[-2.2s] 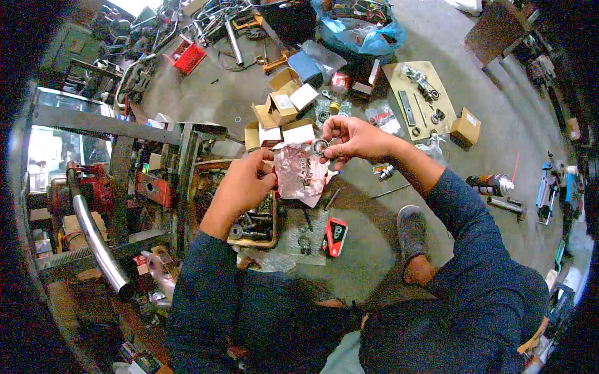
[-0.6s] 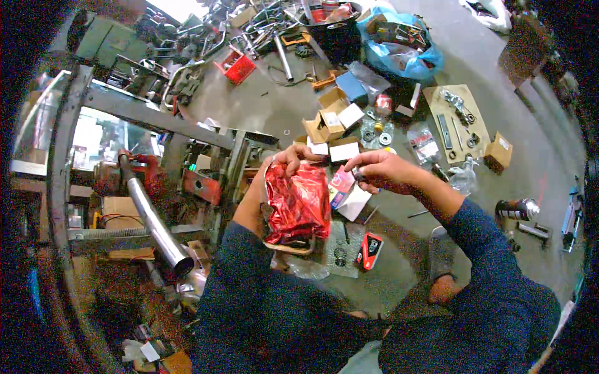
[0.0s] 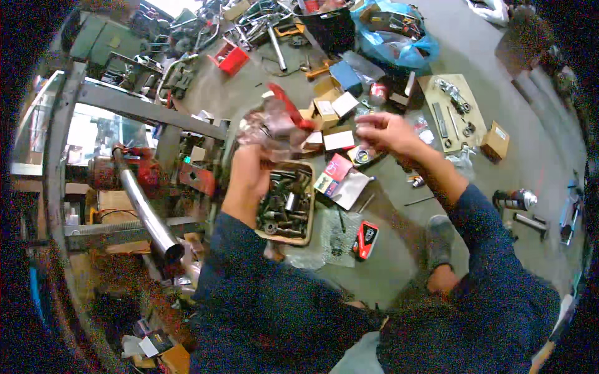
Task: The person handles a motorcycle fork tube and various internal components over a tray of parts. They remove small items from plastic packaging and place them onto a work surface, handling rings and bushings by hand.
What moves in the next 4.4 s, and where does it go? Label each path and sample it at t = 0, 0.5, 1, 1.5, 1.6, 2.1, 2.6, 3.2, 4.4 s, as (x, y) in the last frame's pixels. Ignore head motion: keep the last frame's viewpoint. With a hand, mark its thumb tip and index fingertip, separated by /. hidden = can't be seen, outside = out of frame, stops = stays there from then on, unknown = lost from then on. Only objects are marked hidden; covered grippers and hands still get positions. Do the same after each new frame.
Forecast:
red and silver foil packet: (276, 126) (266, 122) (257, 132) (284, 111) (286, 110) (277, 114) stops
small steel ring bearing: (360, 132) (383, 103) hidden hidden hidden (434, 177) (392, 143) (374, 148) (374, 148)
left hand: (266, 142)/(272, 136) (257, 144)/(260, 140) (258, 142)/(260, 142) (266, 138)/(266, 136) (268, 136)/(266, 132) (258, 126)/(257, 121) (235, 287)/(219, 257) (228, 347)/(216, 326) (234, 310)/(220, 291)
right hand: (361, 132)/(358, 122) (393, 89)/(379, 91) (342, 181)/(339, 178) (367, 237)/(368, 231) (400, 233)/(402, 226) (439, 183)/(437, 174) (390, 150)/(390, 140) (384, 152)/(382, 131) (422, 216)/(423, 212)

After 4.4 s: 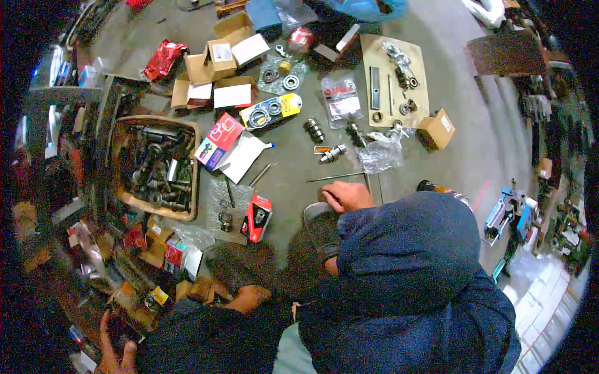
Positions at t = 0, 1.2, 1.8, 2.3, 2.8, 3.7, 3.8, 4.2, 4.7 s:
clear Yamaha parts bag with label: (342, 99) (342, 99) (342, 99) (342, 99) (337, 96) (279, 162) (280, 156) (243, 137) (256, 135)
right hand: (328, 196)/(330, 191) (358, 161)/(352, 144) (334, 152)/(329, 145) (342, 129)/(351, 111) (333, 115)/(350, 95) (286, 155)/(284, 142) (288, 145)/(290, 137) (355, 118)/(353, 116) (389, 93)/(393, 94)

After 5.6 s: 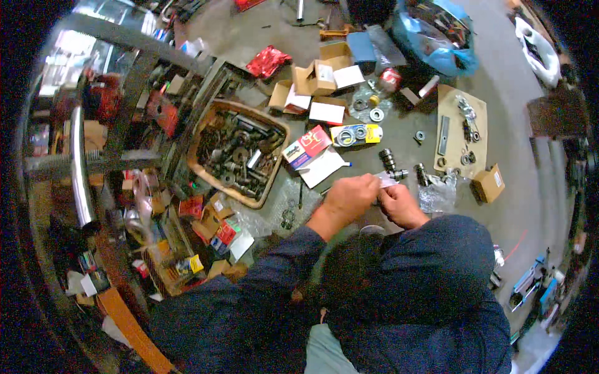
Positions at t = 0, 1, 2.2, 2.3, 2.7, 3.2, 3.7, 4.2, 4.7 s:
clear Yamaha parts bag with label: (385, 181) (349, 162) (362, 175) (383, 168) (410, 146) (353, 188) (438, 32) (436, 20) (436, 20)
plain clear plastic bag: hidden hidden hidden (353, 165) (371, 186) (319, 147) (314, 136) (319, 137) (352, 158)
shiny steel camshaft: hidden hidden hidden hidden hidden (325, 161) (312, 142) (310, 137) (347, 158)
left hand: (373, 191)/(375, 186) (346, 145)/(344, 155) (343, 147)/(349, 160) (342, 145)/(346, 157) (370, 170)/(364, 161) (318, 139)/(327, 140) (296, 137)/(303, 124) (292, 138)/(291, 130) (333, 147)/(327, 145)
right hand: (378, 194)/(374, 196) (365, 177)/(359, 163) (357, 200)/(366, 174) (369, 182)/(376, 164) (390, 164)/(392, 158) (363, 195)/(358, 179) (448, 32)/(444, 26) (379, 98)/(374, 84) (356, 151)/(345, 144)

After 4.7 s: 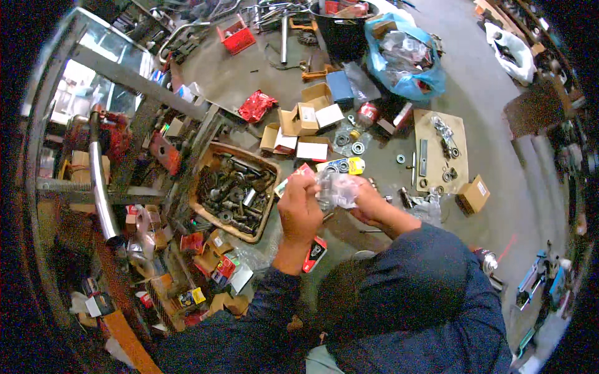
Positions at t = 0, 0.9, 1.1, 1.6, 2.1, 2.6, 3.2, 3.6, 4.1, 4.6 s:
plain clear plastic bag: (337, 190) (361, 222) (364, 226) (364, 226) (364, 226) (364, 226) hidden hidden hidden hidden
shiny steel camshaft: (329, 190) (356, 187) (323, 181) (208, 181) (157, 157) (160, 144) (171, 137) (164, 148) stops
red steel press plate: (168, 151) (168, 151) (168, 151) (168, 151) (168, 151) (168, 151) (192, 139) (186, 143) (182, 142) (176, 143)
left hand: (314, 182)/(309, 180) (360, 197)/(351, 173) (335, 192)/(326, 169) (206, 199)/(203, 175) (163, 154)/(163, 154) (166, 140)/(160, 138) (173, 140)/(169, 132) (168, 149)/(162, 141) (167, 152)/(162, 143) (169, 150)/(162, 148)
right hand: (339, 183)/(328, 178) (366, 178)/(350, 179) (345, 180)/(336, 179) (217, 183)/(217, 171) (196, 118)/(197, 118) (218, 120)/(219, 115) (201, 140)/(199, 131) (191, 151)/(194, 139) (182, 158)/(188, 143) (174, 152)/(184, 144)

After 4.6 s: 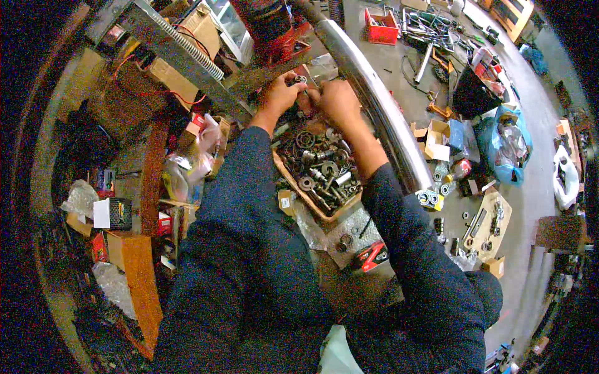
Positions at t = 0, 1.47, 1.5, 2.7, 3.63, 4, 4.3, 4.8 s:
shiny steel camshaft: (299, 81) (310, 76) (312, 78) (308, 77) (325, 77) (331, 78) (308, 79) (298, 81)
short steel pin: (398, 235) (398, 235) (398, 235) (398, 235) (398, 235) (398, 237) (391, 238) (353, 143)
red steel press plate: (310, 84) (323, 81) (325, 83) (325, 93) stops
left hand: (304, 86)/(296, 78) (307, 83)/(304, 66) (307, 86)/(304, 68) (311, 77)/(308, 72) (337, 78)/(331, 65) (327, 74)/(321, 65) (287, 84)/(285, 78) (310, 113)/(308, 107)
right hand: (312, 92)/(324, 92) (332, 82)/(338, 84) (331, 84)/(338, 85) (359, 163)/(362, 160) (387, 191)/(387, 191) (395, 238)/(400, 239) (393, 241)/(397, 241) (364, 158)/(361, 150)

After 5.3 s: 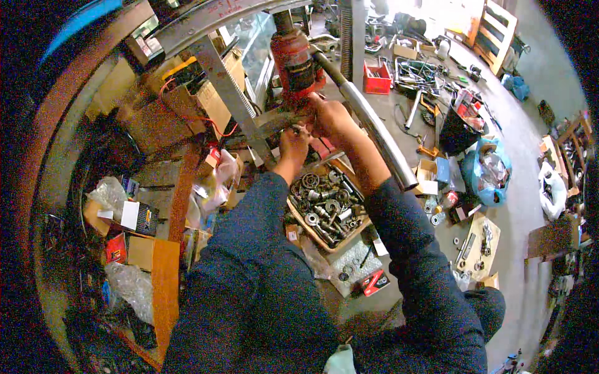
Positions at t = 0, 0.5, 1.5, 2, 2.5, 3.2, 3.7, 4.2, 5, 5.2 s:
shiny steel camshaft: (297, 131) (310, 128) (312, 123) (309, 126) (314, 127) (309, 125) (305, 125) (295, 119) (316, 128) (309, 125)
long chrome tube handle: (371, 122) (371, 122) (379, 28) (380, 31) (390, 50) (370, 55) hidden hidden (365, 110) hidden
right hand: (313, 95)/(307, 109) (303, 99)/(312, 94) (403, 59)/(414, 40) (420, 68)/(418, 48) (425, 103)/(417, 84) (404, 133)/(403, 116) (396, 89)/(389, 71) (398, 75)/(395, 59) (384, 167)/(378, 153) (387, 104)/(377, 69)

